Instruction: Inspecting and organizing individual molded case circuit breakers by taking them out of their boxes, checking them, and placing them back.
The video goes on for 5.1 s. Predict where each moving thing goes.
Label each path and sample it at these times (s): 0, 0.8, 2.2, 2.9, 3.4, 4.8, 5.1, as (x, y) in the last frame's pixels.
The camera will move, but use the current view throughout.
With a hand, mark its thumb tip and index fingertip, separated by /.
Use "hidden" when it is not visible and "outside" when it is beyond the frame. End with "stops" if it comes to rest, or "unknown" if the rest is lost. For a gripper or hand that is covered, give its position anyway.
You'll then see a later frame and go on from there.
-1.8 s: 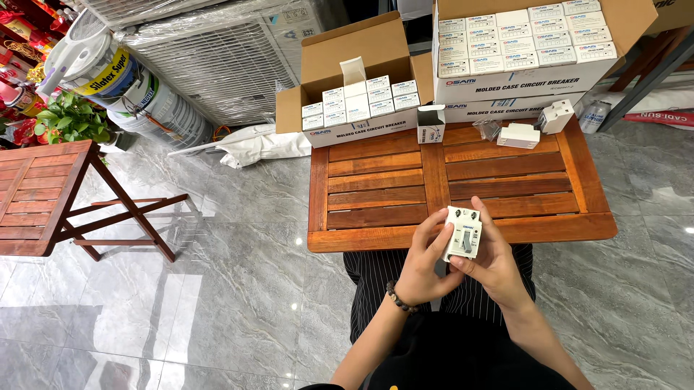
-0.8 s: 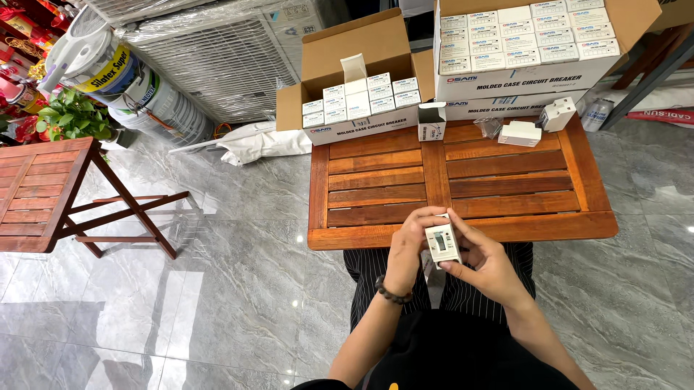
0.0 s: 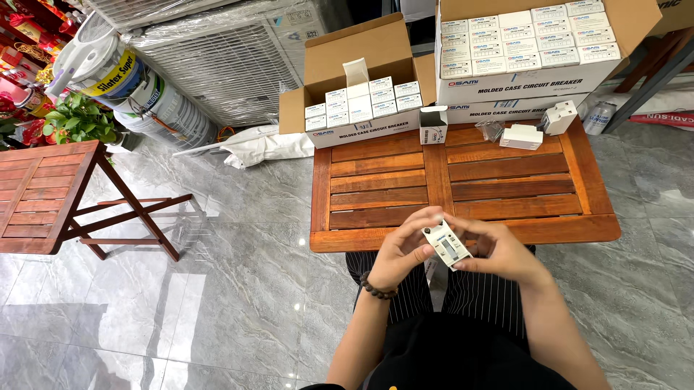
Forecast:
white circuit breaker: (447, 245) (417, 236) (428, 183) (432, 188) (431, 191) (434, 167) (434, 167)
small white product box: (434, 127) (429, 123) (435, 200) (436, 201) (439, 198) (439, 168) (439, 168)
small clear bag of screws: (490, 132) (490, 132) (490, 132) (490, 132) (490, 132) (490, 132) (481, 143)
left hand: (434, 247)/(436, 225) (405, 244)/(391, 244) (426, 190)/(417, 188) (431, 195)/(430, 187) (431, 199)/(431, 192) (431, 184)/(421, 162) (431, 187)/(420, 163)
right hand: (450, 269)/(443, 214) (428, 135)/(432, 116) (442, 199)/(446, 182) (438, 200)/(442, 180) (440, 202)/(445, 182) (445, 167)/(450, 152) (475, 147)/(475, 129)

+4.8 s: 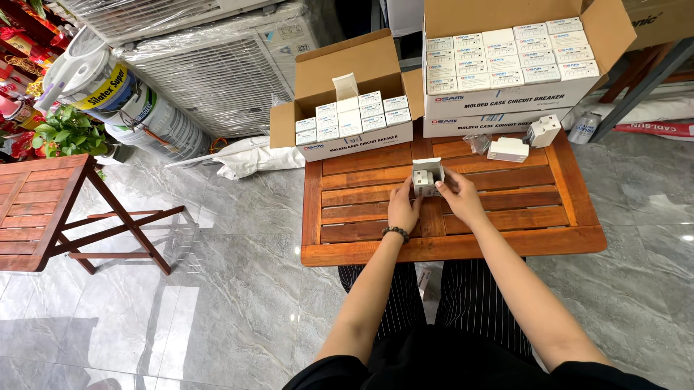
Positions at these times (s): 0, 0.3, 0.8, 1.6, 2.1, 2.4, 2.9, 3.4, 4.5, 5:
small clear bag of screws: (477, 145) (469, 156) (456, 172) (447, 256) (441, 249) (441, 258) (439, 261) (442, 255) (439, 256) (442, 262)
left hand: (421, 196)/(410, 175) (421, 200)/(410, 176) (424, 202)/(409, 174) (445, 250)/(445, 244) (431, 245)/(429, 245) (444, 257)/(439, 242) (435, 247)/(438, 247) (438, 251)/(437, 249) (437, 259)/(429, 240) (438, 262)/(441, 251)
right hand: (434, 181)/(438, 165) (463, 160)/(463, 142) (460, 179)/(457, 171) (449, 247)/(447, 234) (450, 250)/(450, 240) (439, 263)/(437, 248) (442, 265)/(459, 219) (444, 256)/(455, 232) (442, 263)/(439, 251) (449, 259)/(446, 251)

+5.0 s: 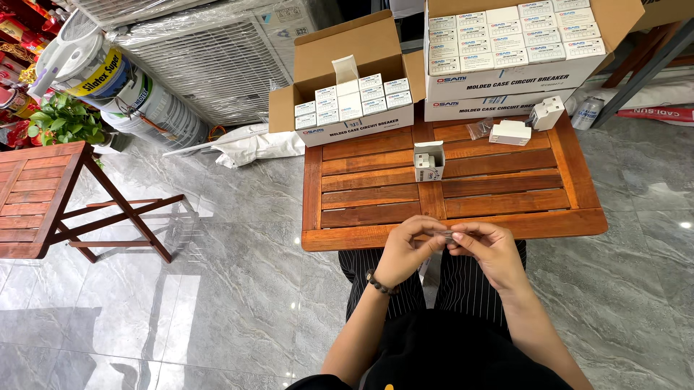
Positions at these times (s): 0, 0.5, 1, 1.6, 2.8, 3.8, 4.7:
small white product box: (428, 164) (426, 164) (426, 174) (426, 201) (427, 212) (426, 211) (420, 208)
small clear bag of screws: (447, 235) (426, 218) (414, 211) hidden hidden hidden hidden
left hand: (443, 236)/(446, 226) (418, 227)/(419, 217) (406, 216)/(404, 206) (434, 207)/(432, 207) (417, 213)/(426, 203) (419, 219)/(428, 209) (421, 214)/(425, 180)
right hand: (454, 234)/(450, 227) (438, 164)/(448, 165) (437, 171)/(440, 177) (441, 206)/(438, 213) (440, 207)/(434, 199) (437, 216)/(434, 208) (445, 175)/(439, 174)

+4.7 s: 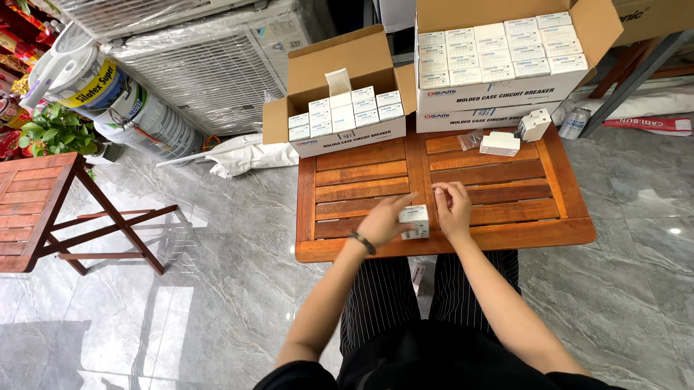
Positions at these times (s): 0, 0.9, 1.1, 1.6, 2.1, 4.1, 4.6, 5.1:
small white product box: (413, 221) (386, 66) (385, 68) (392, 78) (366, 96) stops
left hand: (414, 226)/(418, 192) (381, 74)/(370, 54) (380, 78)/(384, 57) (400, 91)/(396, 85) (437, 150)/(428, 137) unknown
right hand: (437, 187)/(432, 186) (432, 193)/(439, 183) (431, 193)/(438, 183) (430, 192)/(438, 182) (430, 199)/(438, 185) (427, 272)/(435, 256) (425, 244)/(432, 226) (419, 209)/(426, 195)

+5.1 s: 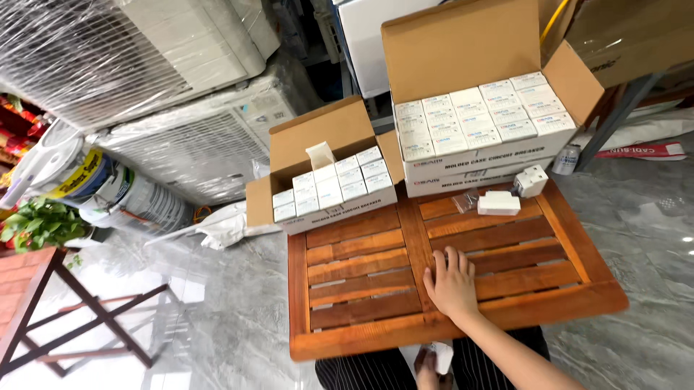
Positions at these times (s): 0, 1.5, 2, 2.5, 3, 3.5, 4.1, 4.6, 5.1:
white circuit breaker: (499, 204) (499, 204) (498, 225) (470, 271) outside outside outside outside outside
small white product box: (439, 356) (396, 218) stops
left hand: (430, 353)/(424, 343) (432, 291)/(425, 268) (432, 291)/(425, 268) (430, 289)/(422, 268) (417, 299)/(408, 271) (418, 325)/(411, 292) (433, 335)/(426, 305) (441, 343)/(414, 300) (404, 316)/(425, 307)
right hand: (428, 268)/(436, 253) (433, 251)/(438, 243) (495, 215)/(504, 189) (474, 243)/(473, 223) (426, 298)/(421, 282) (418, 332)/(436, 278) (454, 317)/(440, 305) (416, 336)/(430, 303) (418, 336)/(435, 303)

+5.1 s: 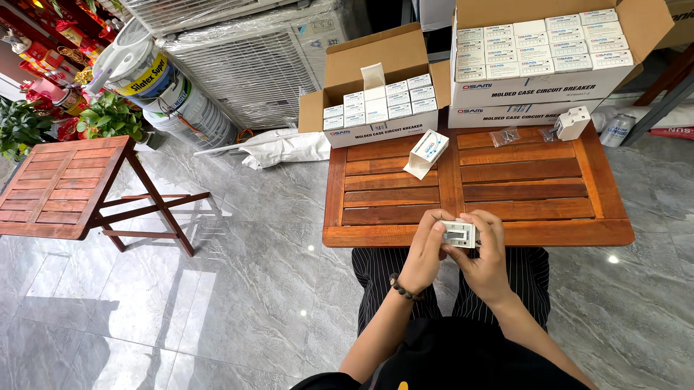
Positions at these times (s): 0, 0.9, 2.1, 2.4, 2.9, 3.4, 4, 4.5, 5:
white circuit breaker: (458, 234) (447, 236) (468, 236) (469, 245) (464, 252) (463, 255) (456, 232) (460, 232) (462, 226)
left hand: (436, 223)/(455, 219) (448, 228)/(434, 231) (448, 240)/(451, 212) (461, 260)/(454, 212) (446, 244)/(461, 222) (447, 236)/(463, 225) (434, 219)/(445, 207) (433, 224)/(441, 210) (448, 242)/(435, 206)
right hand: (447, 244)/(465, 216) (441, 252)/(453, 209) (470, 227)/(482, 215) (473, 227)/(468, 214) (468, 242)/(504, 200) (469, 241)/(491, 213) (449, 261)/(471, 224) (459, 254)/(475, 227) (475, 243)/(490, 211)

